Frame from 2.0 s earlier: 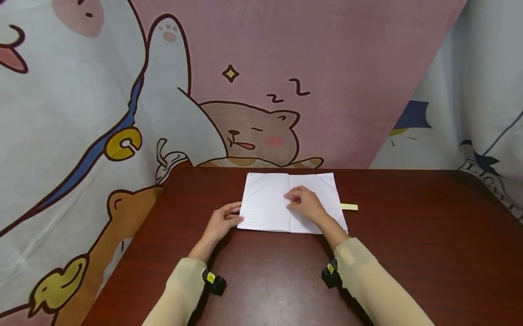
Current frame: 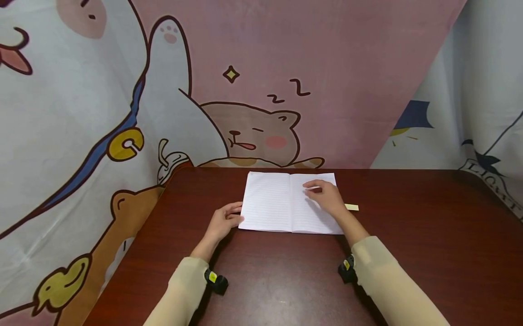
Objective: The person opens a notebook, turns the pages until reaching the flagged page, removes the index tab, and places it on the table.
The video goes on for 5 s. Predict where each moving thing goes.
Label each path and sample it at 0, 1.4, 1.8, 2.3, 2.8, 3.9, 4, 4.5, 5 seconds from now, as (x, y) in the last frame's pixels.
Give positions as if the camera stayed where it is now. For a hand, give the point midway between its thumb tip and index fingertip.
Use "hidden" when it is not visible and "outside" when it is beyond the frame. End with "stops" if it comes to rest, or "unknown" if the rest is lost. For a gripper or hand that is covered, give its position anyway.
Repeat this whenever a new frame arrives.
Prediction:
right hand: (311, 190) (328, 185) (334, 184) (338, 189) (339, 185) (341, 185) (339, 184) (323, 186) (316, 194)

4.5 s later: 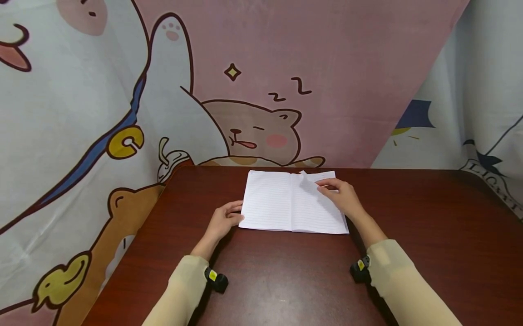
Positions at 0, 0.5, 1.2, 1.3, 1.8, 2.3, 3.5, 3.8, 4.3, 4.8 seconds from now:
white lined notebook page: (313, 199) (309, 201) (301, 202) (297, 202) (278, 201) (273, 201) (266, 202) stops
left hand: (249, 210) (249, 209) (249, 210) (249, 210) (249, 210) (249, 210) (247, 210) (245, 209) (263, 199) (288, 198)
right hand: (324, 186) (317, 193) (309, 196) (307, 197) (302, 198) (299, 199) (290, 207) (294, 201) (316, 192) (343, 187)

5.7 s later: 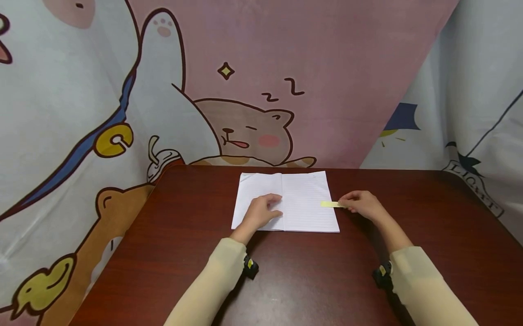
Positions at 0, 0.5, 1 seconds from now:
yellow index tab: (334, 205) (335, 205) (346, 202)
right hand: (346, 202) (348, 204) (359, 201)

